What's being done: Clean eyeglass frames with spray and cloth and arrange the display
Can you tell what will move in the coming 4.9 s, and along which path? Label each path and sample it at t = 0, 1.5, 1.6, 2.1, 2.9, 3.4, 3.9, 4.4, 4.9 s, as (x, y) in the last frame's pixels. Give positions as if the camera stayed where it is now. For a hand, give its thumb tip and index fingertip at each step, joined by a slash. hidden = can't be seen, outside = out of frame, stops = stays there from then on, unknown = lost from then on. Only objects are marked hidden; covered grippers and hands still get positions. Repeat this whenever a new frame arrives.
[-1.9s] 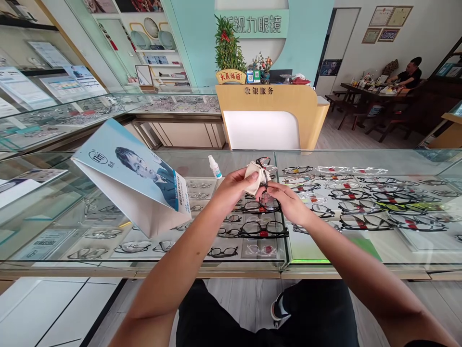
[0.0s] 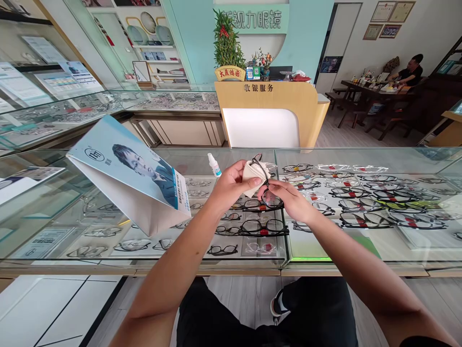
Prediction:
white cleaning cloth: (253, 176) (254, 177) (253, 178) (259, 178) (266, 189) (268, 190) (266, 191) (265, 194) (267, 190)
black-framed eyeglasses: (265, 181) (263, 181) (263, 181) (275, 169) (274, 171) (275, 169) (274, 172) (271, 174) (275, 171)
left hand: (264, 179)/(257, 172) (267, 175)/(257, 174) (262, 170)/(256, 174) (257, 168)/(264, 170) (271, 183)/(271, 186) (277, 192)/(275, 186) (272, 181)/(271, 188) (273, 187)/(271, 189) (279, 196)/(276, 186)
right hand: (265, 185)/(260, 199) (265, 188)/(261, 202) (264, 189)/(260, 203) (278, 172)/(269, 181) (276, 172)/(265, 176) (276, 171)/(264, 176) (273, 175)/(259, 176) (269, 178)/(257, 182) unknown

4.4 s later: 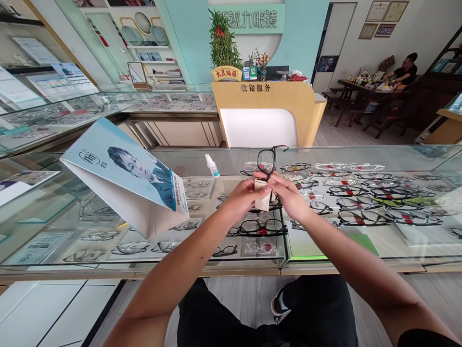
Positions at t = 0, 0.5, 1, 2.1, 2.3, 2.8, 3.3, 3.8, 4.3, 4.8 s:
white cleaning cloth: (263, 194) (265, 190) (265, 193) (264, 192) (262, 190) (246, 177) (244, 186) (249, 188) (231, 148) (209, 121)
black-framed eyeglasses: (269, 174) (272, 171) (271, 171) (272, 171) (270, 173) (289, 160) (280, 181) (281, 190) (292, 139) (279, 87)
left hand: (271, 187)/(269, 190) (277, 196)/(274, 186) (279, 193)/(275, 190) (277, 191)/(273, 188) (272, 179)/(270, 187) (252, 165)/(254, 166) (268, 190)/(252, 161) (272, 197)/(259, 168) (270, 152)/(245, 109) (258, 115)/(209, 52)

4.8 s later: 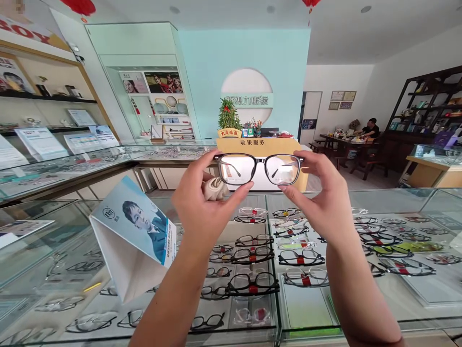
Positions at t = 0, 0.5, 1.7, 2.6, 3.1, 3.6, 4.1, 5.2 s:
white cleaning cloth: (214, 188) (224, 184) (232, 190) (233, 193) (224, 183) (224, 182) (224, 182) (228, 187)
left hand: (248, 181)/(219, 152) (252, 180)/(225, 152) (260, 183)/(230, 156) (262, 185)/(232, 157) (250, 178)/(225, 153) (251, 178)/(226, 153) (251, 178)/(225, 153) (258, 183)/(229, 155)
right hand: (280, 185)/(289, 154) (280, 181)/(288, 147) (278, 183)/(289, 151) (275, 183)/(288, 154) (275, 181)/(284, 147) (276, 180)/(284, 146) (277, 180)/(286, 147) (277, 180)/(282, 156)

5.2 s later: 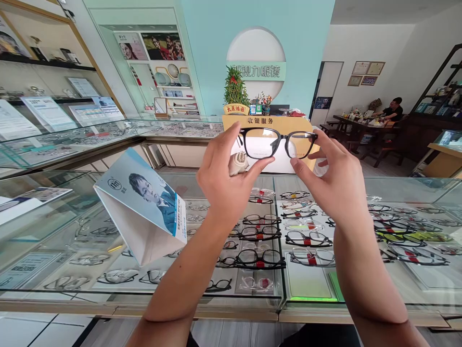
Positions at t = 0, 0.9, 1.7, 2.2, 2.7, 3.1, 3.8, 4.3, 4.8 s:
black-framed eyeglasses: (279, 143) (280, 143) (279, 142) (270, 139) (269, 139) (270, 140) (273, 141) (277, 141) (281, 145)
left hand: (271, 161)/(240, 125) (272, 161)/(241, 126) (267, 158)/(238, 125) (259, 149)/(234, 120) (262, 152)/(228, 116) (258, 154)/(225, 120) (264, 156)/(225, 121) (263, 156)/(235, 124) (265, 157)/(243, 126)
right hand: (294, 158)/(300, 130) (292, 157)/(300, 131) (296, 154)/(303, 123) (298, 155)/(301, 119) (316, 140)/(302, 122) (321, 139)/(307, 128) (319, 135)/(310, 132) (324, 132)/(312, 137) (330, 133)/(309, 135)

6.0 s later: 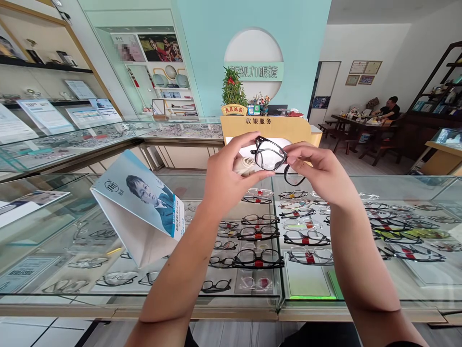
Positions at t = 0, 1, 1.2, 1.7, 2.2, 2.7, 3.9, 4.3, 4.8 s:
white cleaning cloth: (244, 166) (240, 159) (252, 166) (242, 158) (258, 193) (261, 201) (255, 188) (245, 164) (245, 171)
black-framed eyeglasses: (280, 161) (284, 150) (275, 151) (261, 153) (264, 196) (263, 206) (259, 209) stops
dark eyeglasses with red tag: (257, 199) (257, 199) (257, 199) (257, 199) hidden hidden (261, 194) (267, 164) (266, 155)
left hand: (274, 173)/(259, 135) (270, 160)/(253, 145) (274, 158)/(269, 161) (261, 153)/(258, 156) (261, 201)/(260, 201) (259, 211)/(260, 209) (256, 194)/(256, 195) (263, 166)/(259, 168) (269, 159)/(258, 164)
right hand: (285, 159)/(285, 167) (285, 150)/(283, 157) (281, 152)/(276, 155) (271, 162)/(263, 163) (282, 152)/(315, 174) (275, 150)/(312, 174) (271, 153)/(299, 178) (277, 152)/(293, 178) (264, 169)/(270, 174)

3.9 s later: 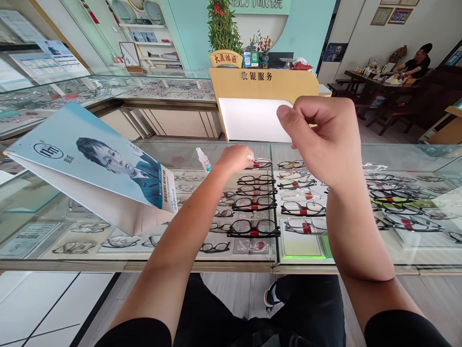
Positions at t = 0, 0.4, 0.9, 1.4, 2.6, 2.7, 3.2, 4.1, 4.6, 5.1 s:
white cleaning cloth: (250, 157) (235, 126) (231, 132) (230, 137) (227, 138) (227, 138) (216, 138) (236, 133) (225, 125) (206, 115)
dark eyeglasses with red tag: (256, 164) (262, 124) (259, 101) (254, 107) (253, 111) (254, 111) (243, 113) (266, 119) (254, 97) (228, 73)
left hand: (251, 165)/(251, 165) (258, 129)/(253, 131) (265, 113)/(251, 123) (262, 117)/(252, 123) (258, 119)/(244, 129) (258, 119)/(244, 129) (249, 122)/(238, 128) (271, 126)/(256, 128) (254, 106)/(243, 114) (227, 84)/(217, 96)
right hand: (267, 99)/(307, 143) (277, 101)/(297, 143) (257, 127)/(266, 138) (258, 130)/(264, 136) (269, 125)/(279, 136) (270, 123)/(282, 135) (295, 105)/(299, 116) (281, 117)/(283, 95) (286, 118)/(279, 109) (283, 125)/(278, 123)

